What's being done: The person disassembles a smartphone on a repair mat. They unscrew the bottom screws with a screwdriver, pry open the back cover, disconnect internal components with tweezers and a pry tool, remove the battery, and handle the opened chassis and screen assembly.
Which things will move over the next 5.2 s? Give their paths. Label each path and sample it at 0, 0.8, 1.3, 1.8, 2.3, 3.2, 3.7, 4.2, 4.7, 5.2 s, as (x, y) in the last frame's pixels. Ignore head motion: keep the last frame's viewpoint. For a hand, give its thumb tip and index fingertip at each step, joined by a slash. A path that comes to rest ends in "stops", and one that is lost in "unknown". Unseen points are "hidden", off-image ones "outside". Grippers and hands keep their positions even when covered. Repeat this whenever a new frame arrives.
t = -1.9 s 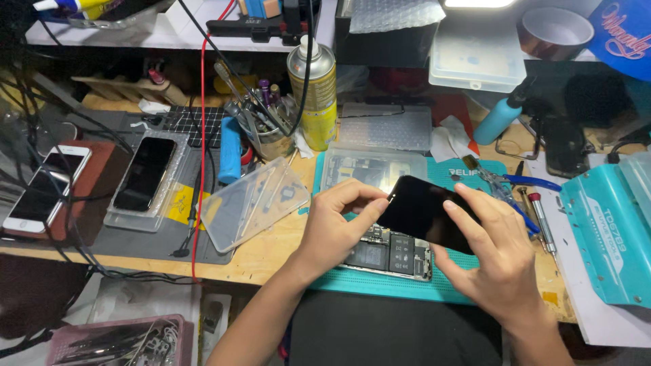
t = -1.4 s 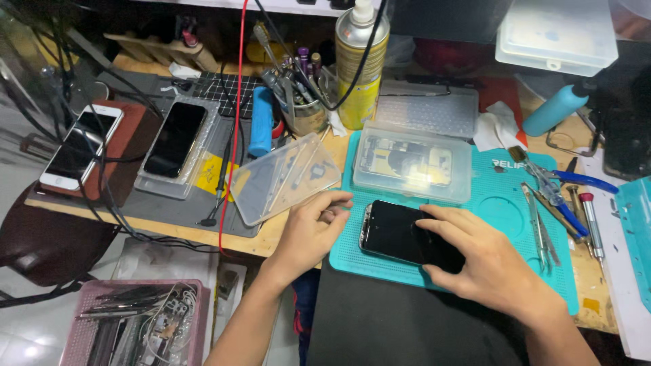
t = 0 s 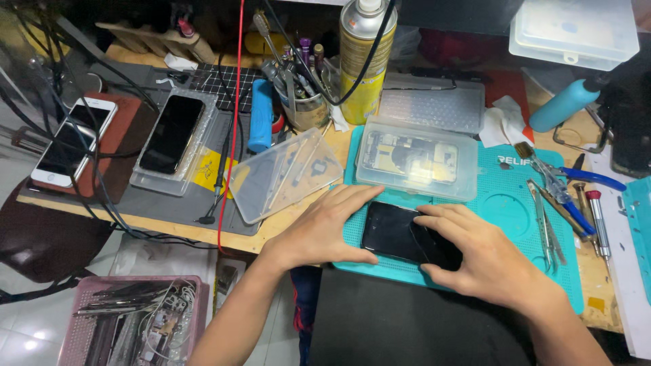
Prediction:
black phone screen assembly: (412, 234) (415, 233) (411, 236) (418, 164) (423, 155) (429, 156) stops
opened phone chassis: (410, 239) (414, 238) (411, 241) (418, 169) (422, 161) (429, 161) stops
empty clear plastic case: (286, 175) (286, 175) (286, 175) (286, 175) (288, 176) (319, 198) (394, 191) (536, 122) (558, 109) (542, 110)
left hand: (373, 262)/(380, 186) (375, 254)/(388, 193) (380, 255)/(396, 196) (382, 193)/(398, 114) (301, 201)/(273, 149) (316, 250)/(264, 183) (377, 255)/(342, 176) (421, 94)/(425, 87) (426, 131)/(422, 103) (439, 121)/(432, 98)
right hand: (427, 271)/(418, 220) (428, 267)/(419, 215) (431, 270)/(423, 213) (439, 206)/(432, 142) (414, 202)/(408, 164) (349, 225)/(341, 217) (407, 209)/(398, 222) (571, 143)/(557, 139) (634, 132)/(609, 115) (608, 133)/(587, 121)

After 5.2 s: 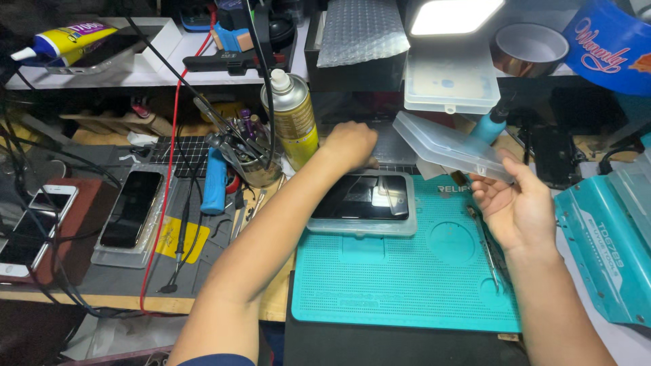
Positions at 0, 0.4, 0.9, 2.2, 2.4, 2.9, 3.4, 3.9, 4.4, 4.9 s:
black phone screen assembly: (359, 197) (359, 197) (359, 197) (359, 197) (359, 197) (359, 197) (358, 204) (368, 230) (380, 294) (382, 287)
opened phone chassis: (359, 202) (359, 202) (359, 202) (359, 202) (359, 202) (359, 202) (358, 209) (368, 235) (380, 298) (375, 292)
empty clear plastic case: (453, 147) (412, 157) (366, 150) (369, 147) (370, 143) (360, 147) stops
left hand: (375, 164)/(366, 144) (350, 163)/(352, 146) (346, 172)/(332, 157) (358, 168)/(345, 147) (364, 171)/(352, 152) (362, 188)/(345, 163) (339, 232)/(330, 175) (347, 265)/(345, 198) (355, 327)/(355, 268) (359, 318)/(354, 255)
right hand: (512, 161)/(496, 151) (454, 159)/(464, 143) (404, 155)/(430, 151) (412, 153)/(424, 154) (404, 163)/(423, 151) (404, 171)/(417, 149) (388, 233)/(397, 175) (394, 261)/(375, 195) (408, 328)/(390, 263) (414, 325)/(401, 259)

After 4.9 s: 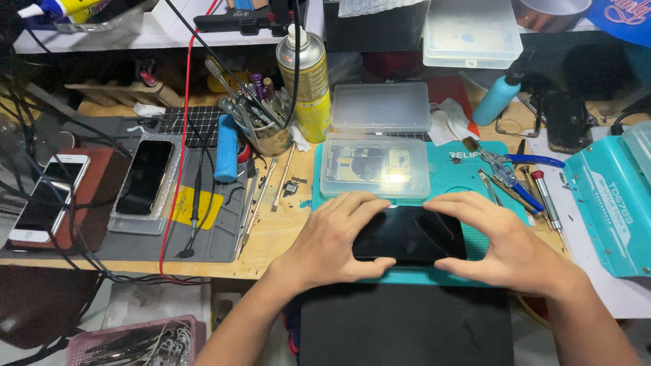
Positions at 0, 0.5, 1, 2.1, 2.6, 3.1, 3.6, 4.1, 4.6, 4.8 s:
black phone screen assembly: (409, 235) (376, 155) (378, 154) (377, 165) (409, 162) (463, 125) (451, 105) (450, 117) (456, 118) (460, 118)
empty clear plastic case: (380, 108) (380, 108) (380, 108) (372, 103) (380, 99) (384, 103) (383, 103) (387, 103) (384, 100) (387, 96)
left hand: (388, 262)/(384, 203) (345, 137)/(344, 140) (357, 183)/(341, 130) (358, 188)/(360, 135) (388, 183)/(402, 124) (389, 147)/(386, 107) (377, 134)/(376, 98) (371, 133)/(381, 92) (362, 122)/(383, 96) (370, 112)/(385, 88)
right hand: (441, 267)/(428, 207) (423, 138)/(409, 144) (421, 154)/(433, 137) (382, 125)/(379, 99) (423, 190)/(421, 130) (450, 148)/(481, 128) (439, 129)/(472, 110) (441, 138)/(475, 121) (447, 140)/(478, 123) (452, 140)/(482, 116)

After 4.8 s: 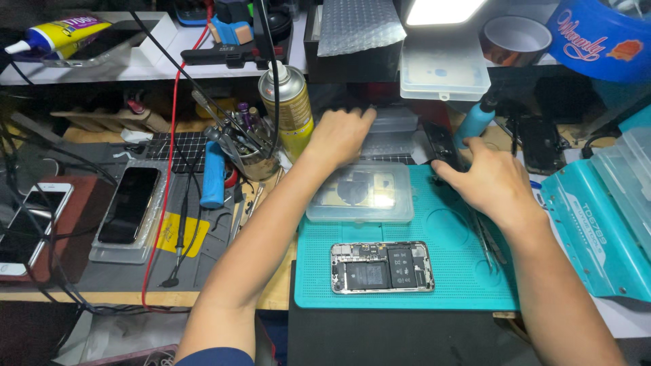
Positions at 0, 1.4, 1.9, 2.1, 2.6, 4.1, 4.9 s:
black phone screen assembly: (441, 146) (368, 129) stops
opened phone chassis: (381, 267) (381, 267) (384, 270) (385, 269) (391, 262) (381, 240) (388, 233)
empty clear plastic case: (371, 124) (354, 182) stops
black L-shaped phone battery: (384, 271) (384, 271) (384, 271) (384, 271) (384, 271) (382, 248) (386, 239)
left hand: (356, 139)/(369, 116) (373, 228)/(362, 169) (369, 301)/(365, 242) (370, 296)/(370, 239) (385, 287)/(396, 227) (378, 263)/(380, 237) (402, 263)/(379, 187)
right hand: (435, 168)/(464, 144) (429, 174)/(435, 153) (418, 301)/(411, 245) (455, 259)/(462, 224) (472, 236)/(478, 227) (460, 237)/(465, 221) (484, 239)/(488, 230)

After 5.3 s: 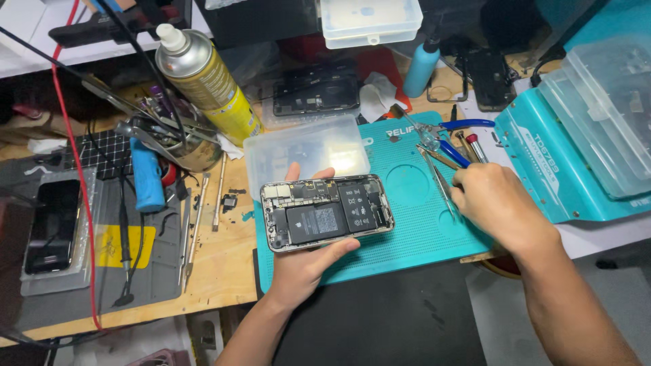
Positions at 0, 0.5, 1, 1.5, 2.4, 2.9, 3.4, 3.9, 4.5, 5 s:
opened phone chassis: (327, 211) (303, 224) (314, 217) (319, 231) (296, 218) (298, 215) (299, 223) (305, 229) (266, 248) (266, 249)
black L-shaped phone battery: (331, 217) (311, 227) (328, 217) (338, 233) (313, 216) (312, 212) (314, 223) (308, 224) (288, 157) (306, 143)
flat metal pry tool: (448, 183) (436, 167) (501, 179) (432, 253) (375, 287) (371, 283) (377, 304) (378, 270) (274, 86) (325, 89)
left hand: (357, 241)/(295, 165) (331, 252)/(274, 183) (347, 248)/(294, 176) (347, 265)/(301, 182) (331, 246)/(272, 179) (324, 244)/(272, 179) (327, 256)/(277, 180) (323, 258)/(291, 188) (280, 276)/(256, 213) (280, 281)/(255, 209)
right hand: (455, 189)/(459, 187) (459, 192)/(464, 188) (481, 183)/(485, 174) (394, 253)/(393, 243) (375, 269)/(359, 251) (369, 260)/(346, 247) (361, 272)/(337, 248) (351, 251)/(331, 231) (276, 120)/(277, 117) (318, 106)/(320, 109)

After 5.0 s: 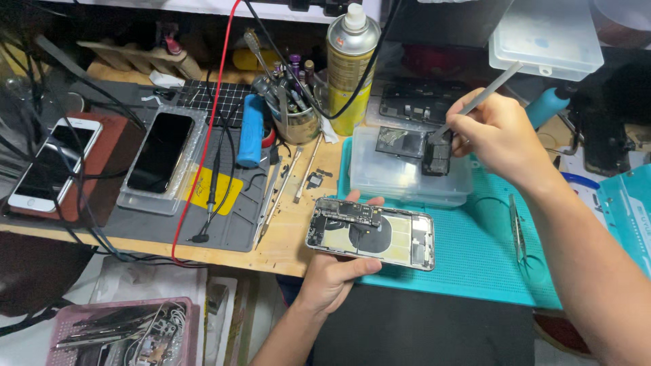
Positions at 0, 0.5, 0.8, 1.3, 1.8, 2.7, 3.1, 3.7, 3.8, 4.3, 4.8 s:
opened phone chassis: (370, 233) (380, 236) (387, 229) (421, 217) (466, 231) (454, 223) (448, 217) (434, 214) (434, 215) (430, 212) (434, 220)
flat metal pry tool: (474, 103) (475, 110) (486, 132) (549, 277) (500, 284) (510, 266) (510, 276) (529, 274) (529, 277) (536, 273) (550, 242)
left hand: (377, 267)/(358, 193) (388, 271)/(369, 196) (396, 265)/(369, 190) (437, 256)/(399, 172) (469, 271)/(450, 188) (458, 259)/(434, 186) (458, 254)/(423, 180) (445, 252)/(409, 176) (446, 252)/(410, 178) (434, 245)/(405, 169) (442, 259)/(408, 170)
right hand: (454, 117)/(452, 120) (454, 126)/(454, 126) (458, 143)/(453, 134) (501, 249)/(508, 233) (493, 262)/(492, 235) (514, 256)/(497, 219) (496, 264)/(492, 226) (512, 247)/(517, 219) (514, 249)/(516, 222) (513, 250)/(520, 221) (511, 231)/(507, 221)

